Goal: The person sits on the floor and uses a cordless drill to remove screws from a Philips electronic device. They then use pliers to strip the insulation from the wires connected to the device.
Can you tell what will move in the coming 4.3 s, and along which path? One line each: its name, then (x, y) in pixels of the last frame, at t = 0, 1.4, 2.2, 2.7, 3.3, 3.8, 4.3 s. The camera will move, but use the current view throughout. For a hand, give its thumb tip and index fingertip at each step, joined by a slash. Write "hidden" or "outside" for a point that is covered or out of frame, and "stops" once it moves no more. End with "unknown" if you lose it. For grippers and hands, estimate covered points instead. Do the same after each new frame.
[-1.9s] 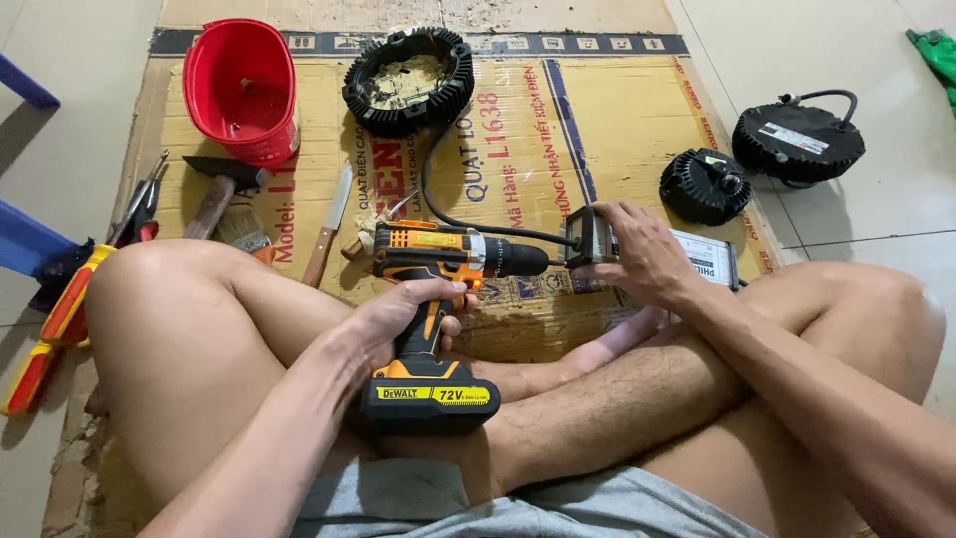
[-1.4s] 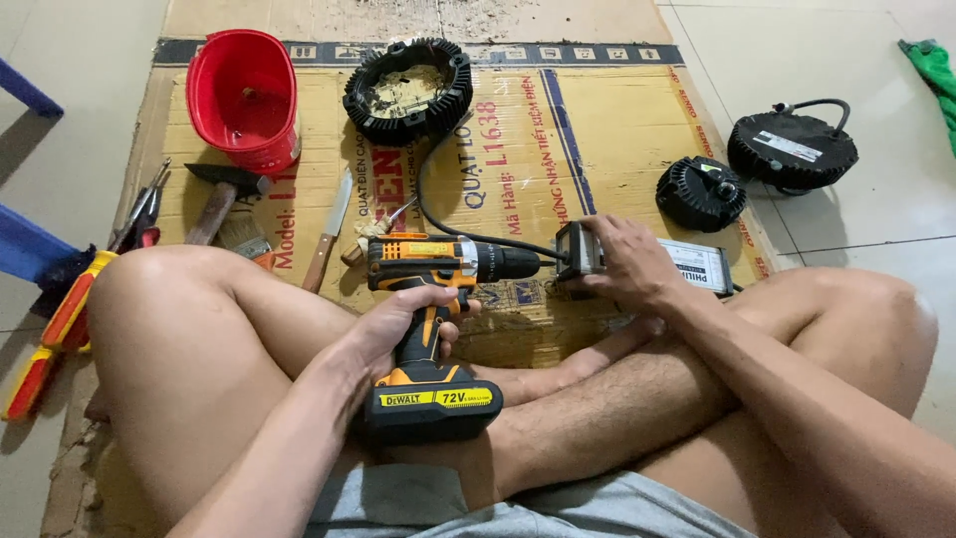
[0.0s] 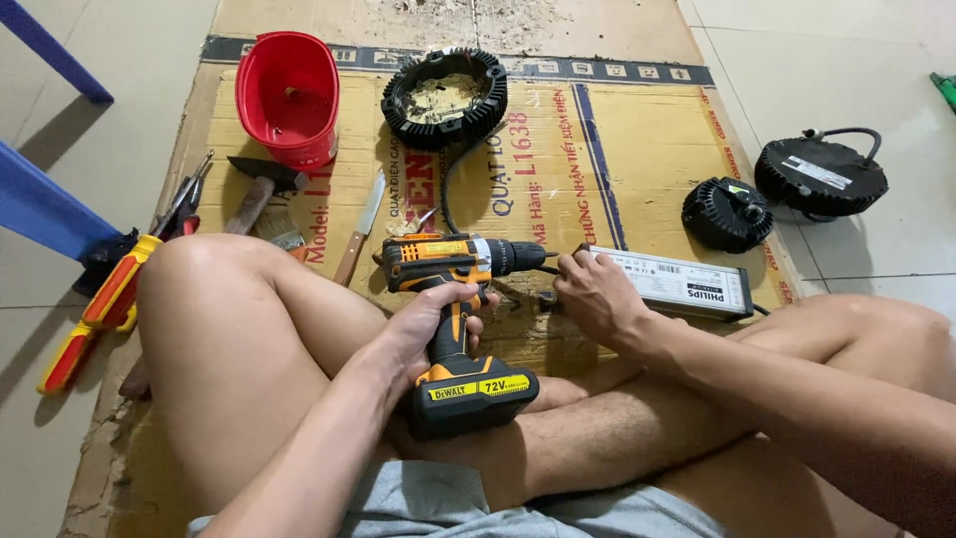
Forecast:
orange and black cordless drill: (450, 303) (452, 304) (443, 300) (459, 293) (425, 309) (454, 304) (455, 309)
Philips LED driver with black cables: (660, 284) (662, 286) (655, 283) (693, 286) (675, 178) (664, 276) (664, 275)
left hand: (479, 286)/(475, 291) (477, 291)/(467, 296) (471, 286)/(462, 295) (481, 279)/(488, 276) (443, 287)/(457, 285) (485, 290)/(477, 294) (489, 302)/(475, 307)
right hand: (578, 289)/(570, 283) (547, 271)/(552, 270) (655, 234)/(659, 243) (632, 292)/(652, 273) (652, 214)/(667, 126) (672, 294)/(635, 250) (627, 300)/(626, 251)

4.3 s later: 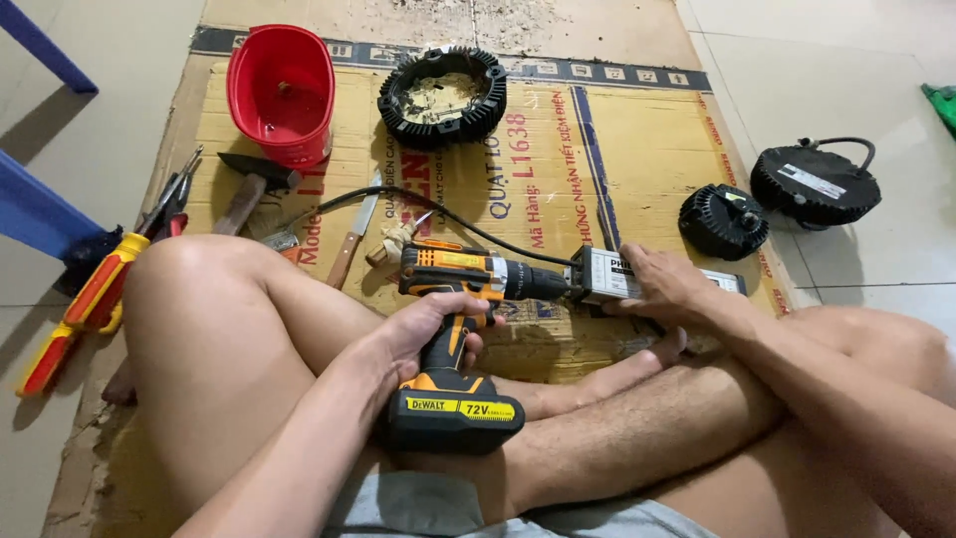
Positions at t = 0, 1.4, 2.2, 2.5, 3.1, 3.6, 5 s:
right hand: (621, 305)/(620, 257) (609, 311)/(624, 261) (624, 305)/(624, 261) (625, 306)/(623, 258) (611, 311)/(624, 261) (611, 309)/(624, 258) (579, 291)/(583, 285)

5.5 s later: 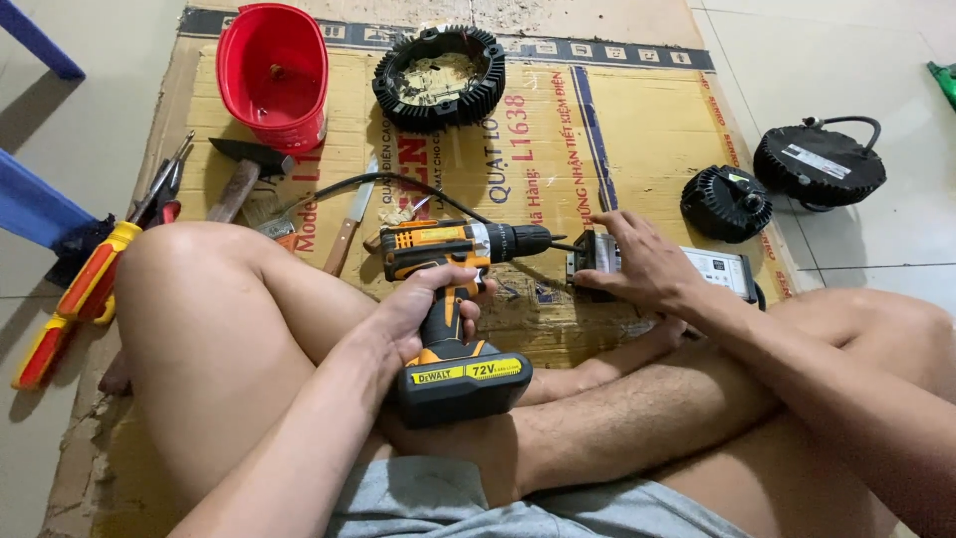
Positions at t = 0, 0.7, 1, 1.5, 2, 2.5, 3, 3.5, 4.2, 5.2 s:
Philips LED driver with black cables: (662, 269) (656, 272) (659, 272) (659, 270) (660, 272) (661, 273) (656, 272) (652, 278) (653, 271) (676, 289)
left hand: (477, 271)/(461, 277) (483, 282)/(466, 284) (483, 283)/(468, 284) (482, 278)/(471, 281) (490, 275)/(475, 276) (489, 274)/(483, 277) (483, 279)/(472, 281) (472, 269)/(459, 272) (474, 276)/(461, 278) (483, 285)/(463, 285)
right hand: (574, 272)/(594, 219) (595, 316)/(588, 256) (594, 311)/(586, 252) (589, 319)/(590, 253) (583, 314)/(593, 249) (582, 312)/(594, 247) (567, 301)/(586, 246) (573, 252)/(569, 251) (586, 304)/(585, 245) (595, 323)/(606, 262)

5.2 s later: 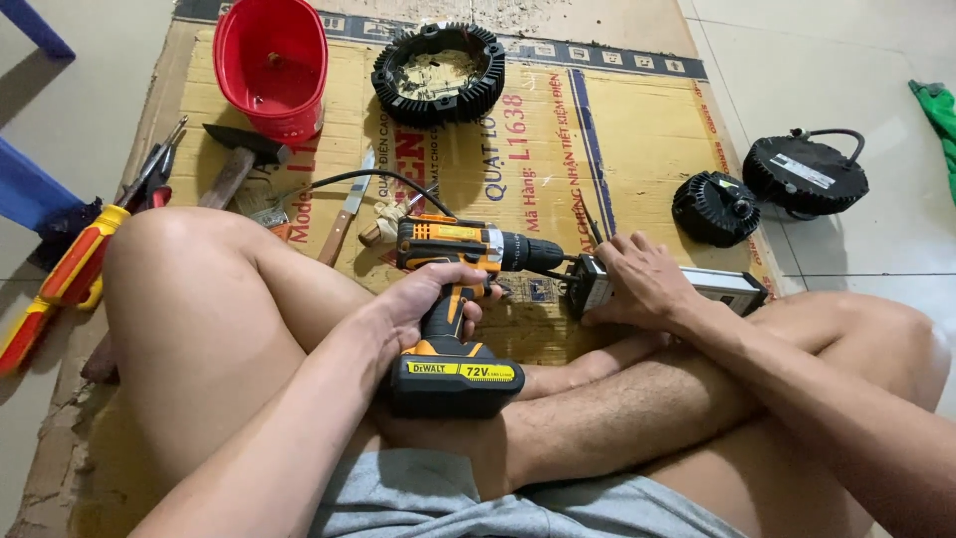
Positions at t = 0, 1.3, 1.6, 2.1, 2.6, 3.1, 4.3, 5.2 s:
left hand: (482, 280)/(461, 280) (487, 276)/(466, 277) (487, 277)/(466, 278) (485, 275)/(467, 277) (486, 274)/(465, 276) (480, 264)/(463, 267) (473, 263)/(454, 268) (471, 260)/(460, 264)
right hand: (589, 322)/(600, 262) (583, 321)/(599, 261) (580, 324)/(599, 262) (579, 322)/(597, 264) (576, 319)/(584, 254) (558, 279)/(571, 255) (525, 292)/(530, 285) (534, 261)/(541, 260)

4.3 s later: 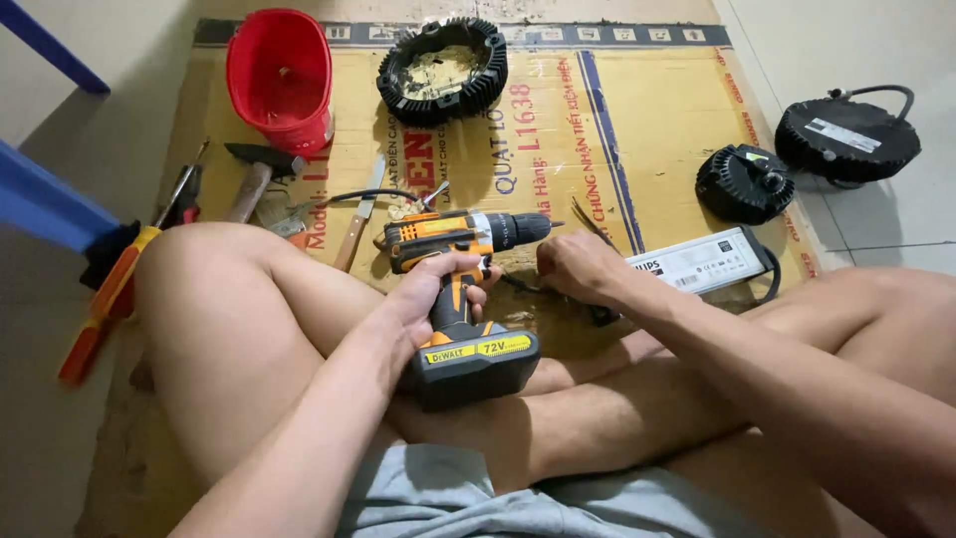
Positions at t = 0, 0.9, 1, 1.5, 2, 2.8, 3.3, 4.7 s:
right hand: (542, 283)/(548, 276) (551, 251)/(559, 250) (554, 256)/(559, 252) (562, 248)/(562, 251) (558, 244)/(567, 246) (602, 213)/(600, 209) (607, 211)/(601, 216) (615, 333)/(588, 266)

